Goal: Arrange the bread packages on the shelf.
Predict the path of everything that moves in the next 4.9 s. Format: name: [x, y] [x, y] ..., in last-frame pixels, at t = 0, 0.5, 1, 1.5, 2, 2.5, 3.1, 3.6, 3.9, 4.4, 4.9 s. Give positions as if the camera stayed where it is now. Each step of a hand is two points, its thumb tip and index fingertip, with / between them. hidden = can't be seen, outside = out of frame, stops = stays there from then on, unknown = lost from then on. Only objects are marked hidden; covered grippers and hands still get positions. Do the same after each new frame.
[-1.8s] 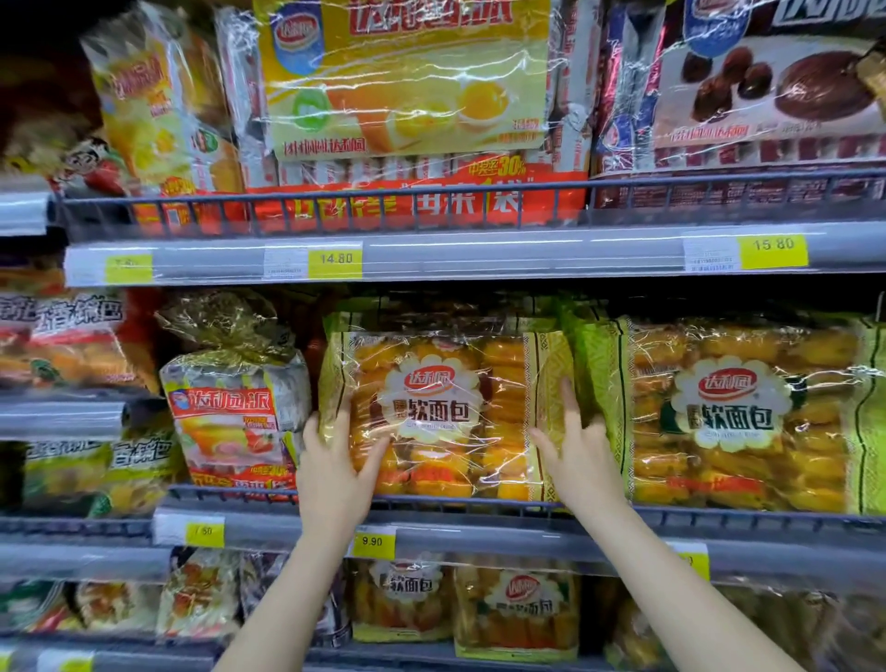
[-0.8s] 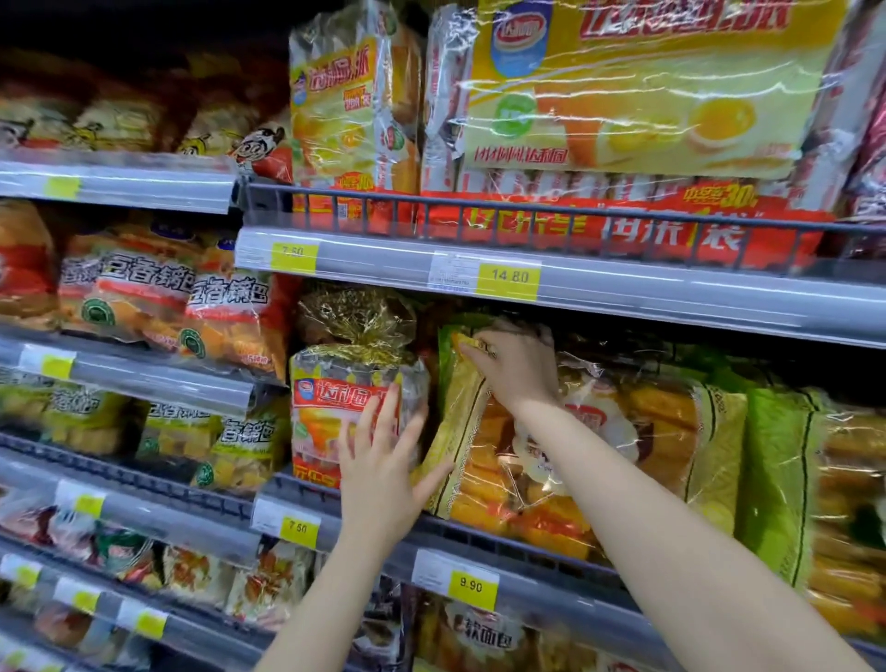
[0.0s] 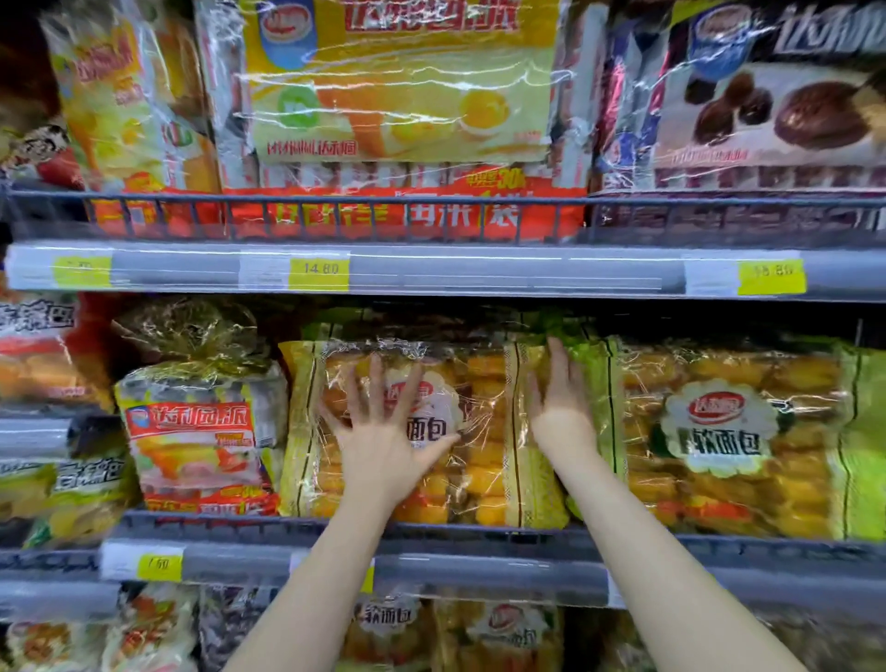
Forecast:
large yellow-edged bread pack: [419, 432] [417, 418] [388, 388] stops
small tied bread bag with green label: [626, 644] [626, 644] [626, 644] [626, 644] [626, 644] outside outside [679, 652] [666, 632] stops
small tied bread bag with green label: [501, 635] [501, 635] [501, 635] [501, 635] [501, 635] [501, 635] [501, 635] [501, 635] [501, 635] [501, 635] [500, 613]
left hand: [457, 432]/[413, 362] [461, 429]/[402, 365] outside/[483, 655] outside outside/[662, 668] outside/[640, 609] outside/[647, 606] [677, 653]/[635, 580] outside/[635, 647] outside/[458, 628] [501, 653]/[456, 597]
right hand: [530, 370]/[546, 335] [561, 394]/[569, 334] outside/[633, 662] outside outside/[756, 640] [694, 635]/[730, 590] [698, 652]/[723, 603] [690, 626]/[714, 576] outside/[752, 671] [536, 671]/[572, 616] [523, 638]/[553, 585]

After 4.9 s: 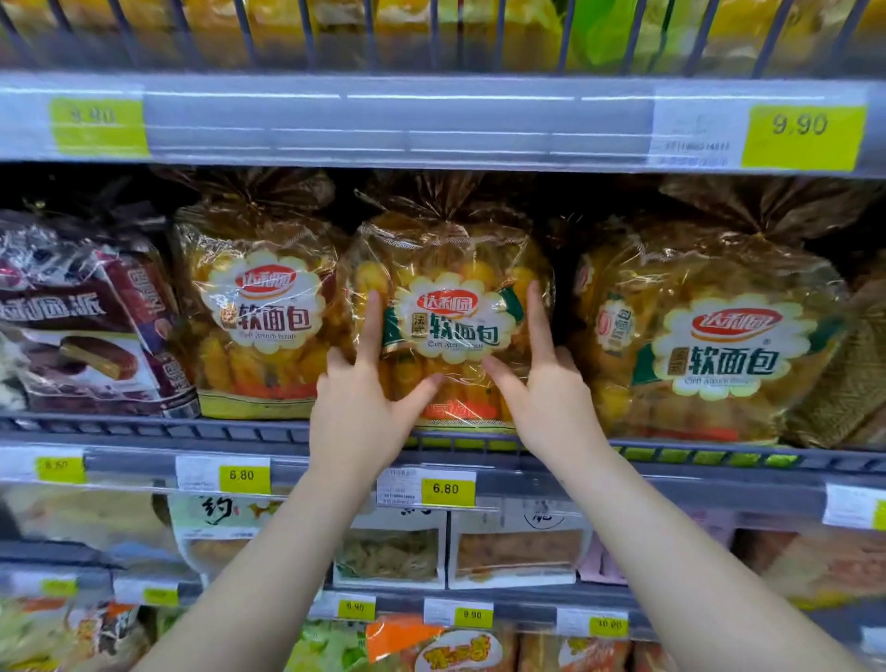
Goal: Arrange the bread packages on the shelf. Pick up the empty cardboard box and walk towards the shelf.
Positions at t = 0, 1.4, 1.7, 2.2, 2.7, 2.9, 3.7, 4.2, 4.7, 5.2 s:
small tied bread bag with green label: [713, 333] [677, 342] [690, 367] [690, 367] [690, 367] [690, 367] [690, 367] [690, 367] hidden hidden
left hand: [445, 368]/[372, 281] [708, 432]/[656, 285] [653, 588]/[598, 443] outside outside outside outside unknown
right hand: [482, 350]/[536, 272] [761, 382]/[858, 264] [850, 536]/outside outside outside outside unknown

